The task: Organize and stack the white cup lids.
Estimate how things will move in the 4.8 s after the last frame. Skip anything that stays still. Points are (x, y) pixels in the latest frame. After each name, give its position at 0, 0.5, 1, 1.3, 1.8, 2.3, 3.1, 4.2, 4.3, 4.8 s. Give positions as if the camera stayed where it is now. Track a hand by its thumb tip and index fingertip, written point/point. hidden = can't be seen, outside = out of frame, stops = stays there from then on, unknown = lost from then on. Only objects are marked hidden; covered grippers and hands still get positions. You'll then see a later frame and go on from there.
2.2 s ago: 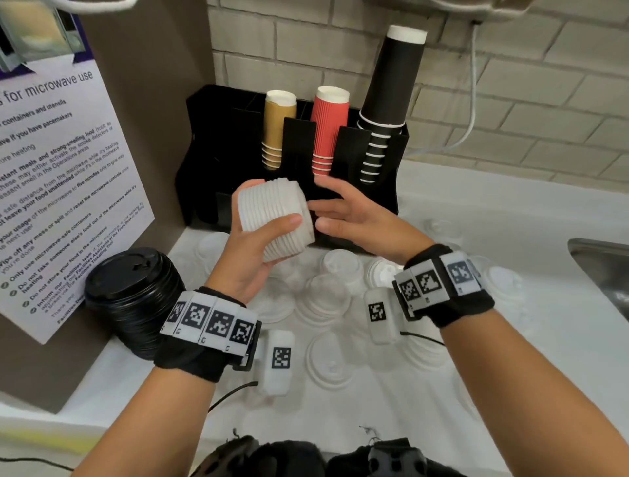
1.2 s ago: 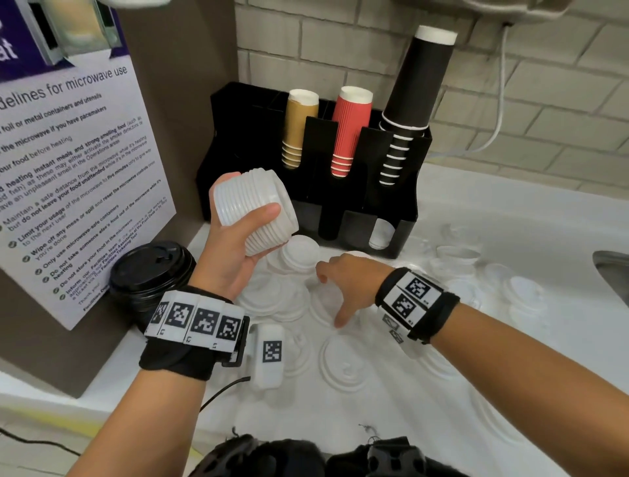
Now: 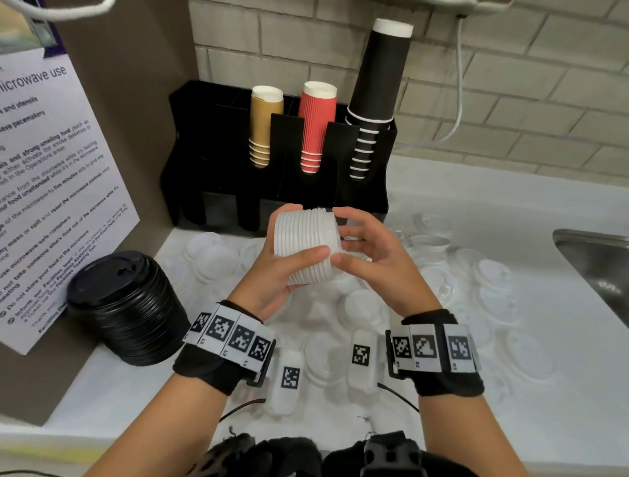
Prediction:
stack of white cup lids: (306, 246) (312, 237) (270, 222) (240, 201) (293, 237) (347, 342) (328, 332) stops
white cup lid: (335, 243) (329, 226) (274, 213) (236, 186) hidden hidden hidden hidden hidden hidden
white cup lid: (325, 357) (325, 357) (325, 357) (320, 357) (293, 216) (347, 327) (330, 318) hidden hidden hidden
white cup lid: (364, 309) (364, 309) (364, 309) (364, 309) (364, 309) (364, 309) (364, 309) (342, 312) (334, 317) (327, 319)
left hand: (323, 253)/(305, 209) (316, 224)/(326, 213) (263, 200)/(277, 198) (214, 171)/(239, 169) (268, 205)/(283, 207) (304, 244)/(312, 253) (274, 236)/(283, 235) (319, 356)/(321, 306) (318, 355)/(317, 307) (324, 358)/(325, 300)
right hand: (329, 256)/(335, 212) (338, 224)/(323, 203) (308, 296)/(307, 251) (339, 385)/(300, 335) (320, 215)/(307, 210) (353, 326)/(343, 317) (325, 275)/(320, 249) (348, 327)/(336, 284) (339, 338)/(326, 291) (325, 350)/(311, 296)

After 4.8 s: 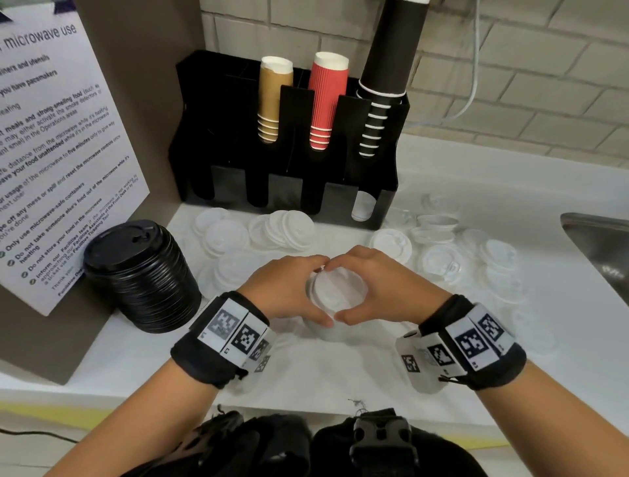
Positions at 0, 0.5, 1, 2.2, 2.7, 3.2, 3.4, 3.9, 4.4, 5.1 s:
white cup lid: hidden (377, 278) (375, 245) (339, 287) (347, 282) stops
small white cup lid: (390, 245) (390, 245) (390, 245) (390, 245) (387, 239) (362, 222) (336, 240) stops
white cup lid: hidden hidden hidden hidden hidden (388, 244) (388, 244) (385, 238) (385, 241) (358, 253)
left hand: (333, 328)/(335, 274) (337, 326)/(338, 278) (336, 325)/(343, 273) (330, 328)/(330, 281) (344, 320)/(343, 276) stops
right hand: (334, 320)/(321, 269) (374, 303)/(355, 263) (372, 255)/(372, 220) (333, 315)/(323, 265) (381, 233)/(398, 224) (359, 237)/(378, 219) (370, 230)/(387, 221) (378, 252)/(388, 230) (381, 263)/(384, 227) (360, 268)/(353, 228)

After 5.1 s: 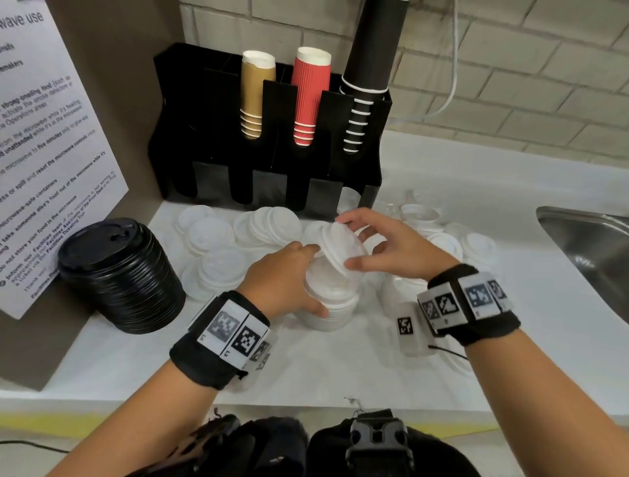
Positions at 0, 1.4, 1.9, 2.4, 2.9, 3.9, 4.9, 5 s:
stack of white cup lids: (331, 294) (335, 290) (334, 289) (335, 290) (331, 292) (335, 290) (348, 291) (349, 291)
white cup lid: (342, 248) (340, 275) (338, 275) (339, 275) hidden hidden hidden hidden
white cup lid: hidden (411, 287) (411, 287) (410, 285) (355, 270) (338, 272) hidden hidden
white cup lid: (408, 308) (408, 308) (408, 308) (408, 308) (408, 308) (410, 299) (365, 270) (363, 269)
left hand: (330, 316)/(322, 258) (336, 309)/(327, 268) (336, 311)/(326, 269) (334, 310)/(326, 265) (336, 313)/(318, 233) (335, 311)/(328, 271) (351, 310)/(333, 244) (354, 311)/(333, 237)
right hand: (345, 263)/(338, 223) (402, 258)/(425, 248) (387, 236)/(403, 221) (406, 314)/(405, 269) (355, 302)/(347, 248) (407, 302)/(405, 271) (360, 291)/(350, 246) (356, 289)/(344, 244)

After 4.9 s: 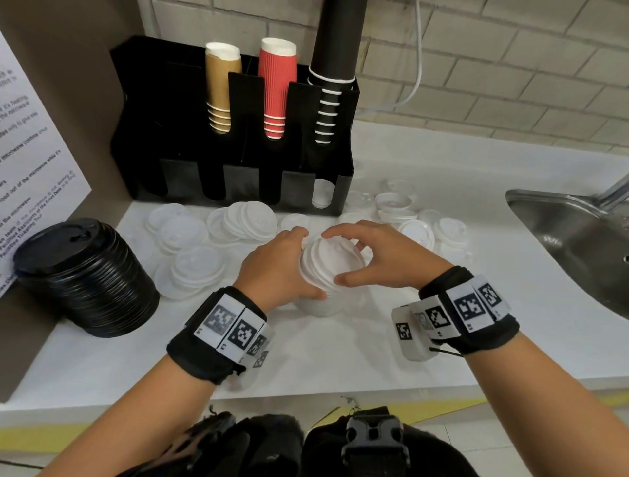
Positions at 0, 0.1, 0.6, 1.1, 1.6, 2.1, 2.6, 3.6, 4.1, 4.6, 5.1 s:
stack of white cup lids: (323, 280) (325, 280) (326, 277) (343, 276) stops
white cup lid: (336, 258) (335, 257) (328, 258) (347, 259) (353, 259) hidden hidden hidden hidden hidden hidden
white cup lid: (440, 332) (440, 332) (440, 332) (440, 332) (435, 318) (364, 254) (348, 252) (353, 257) (351, 255) hidden hidden
white cup lid: hidden hidden hidden (437, 280) (437, 280) hidden hidden (427, 276) (396, 252) (360, 255) (351, 255)
left hand: (327, 298)/(307, 234) (330, 299)/(306, 228) (329, 298)/(309, 240) (344, 292)/(331, 250) (348, 290)/(336, 248) (349, 293)/(328, 220) (349, 292)/(323, 212) (351, 290)/(339, 250) (352, 292)/(337, 247) (353, 290)/(323, 204) (351, 291)/(328, 223)
right hand: (334, 279)/(322, 235) (330, 277)/(316, 233) (326, 283)/(305, 240) (420, 275)/(415, 267) (428, 336)/(417, 293) (354, 267)/(352, 228) (339, 274)/(335, 228) (433, 279)/(438, 267) (399, 270)/(399, 236) (354, 271)/(347, 230) (344, 278)/(330, 240)

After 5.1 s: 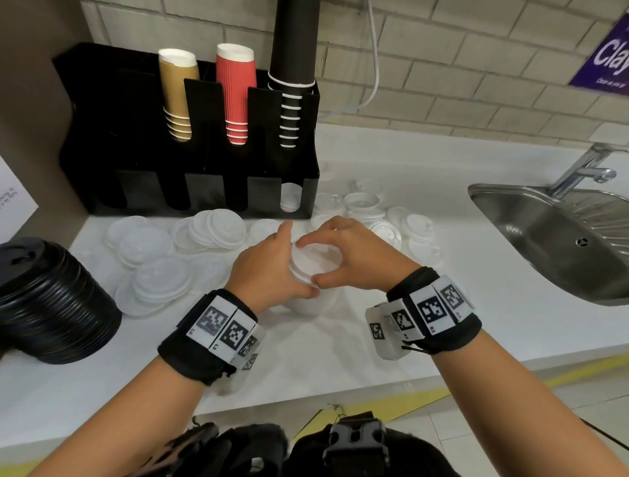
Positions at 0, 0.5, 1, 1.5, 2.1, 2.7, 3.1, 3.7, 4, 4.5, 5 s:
white cup lid: hidden hidden (435, 286) (332, 247) (317, 252) (320, 255) (319, 254) (319, 255) hidden hidden hidden
white cup lid: (424, 252) (424, 252) (424, 252) (424, 252) (424, 252) (418, 246) (415, 244) (368, 244) (329, 244) (320, 250) (314, 251)
left hand: (320, 293)/(295, 227) (325, 290)/(314, 246) (324, 290)/(311, 243) (325, 292)/(306, 236) (325, 293)/(296, 222) (325, 291)/(315, 248) (325, 290)/(315, 246) (324, 292)/(311, 240) (326, 293)/(297, 215) stops
right hand: (313, 280)/(296, 243) (387, 247)/(393, 233) (425, 292)/(436, 263) (328, 259)/(329, 225) (308, 274)/(302, 230) (355, 245)/(360, 227) (405, 257)/(435, 229) (367, 257)/(369, 229) (333, 261)/(332, 229) (320, 268)/(313, 233) (313, 276)/(300, 238)

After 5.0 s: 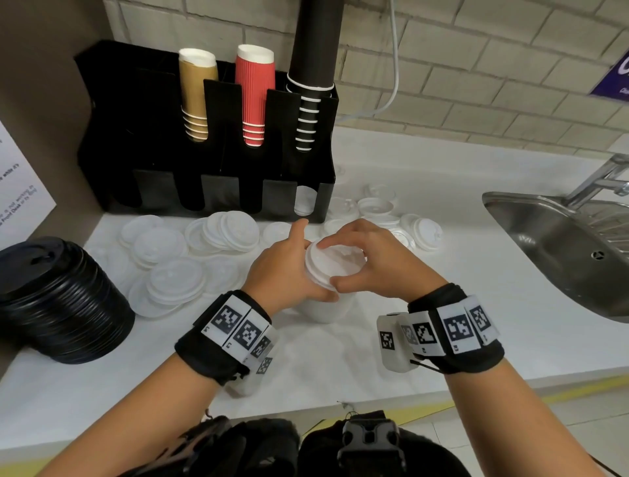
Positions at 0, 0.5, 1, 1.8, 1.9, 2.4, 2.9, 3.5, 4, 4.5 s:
white cup lid: (428, 233) (428, 233) (423, 226) (416, 225) (416, 227) (373, 210) (341, 252) (336, 258) stops
left hand: (340, 300)/(311, 219) (341, 298)/(336, 252) (340, 298)/(339, 248) (337, 298)/(338, 248) (338, 297)/(338, 249) (338, 300)/(334, 247) (339, 298)/(304, 206) (345, 298)/(327, 241) (343, 296)/(334, 246) (343, 297)/(335, 248)
right hand: (330, 284)/(317, 245) (341, 276)/(337, 243) (411, 239)/(425, 215) (406, 235)/(420, 230) (402, 235)/(420, 235) (371, 208)/(369, 190) (343, 265)/(330, 221) (334, 287)/(318, 224) (377, 260)/(391, 225) (382, 251)/(401, 214)

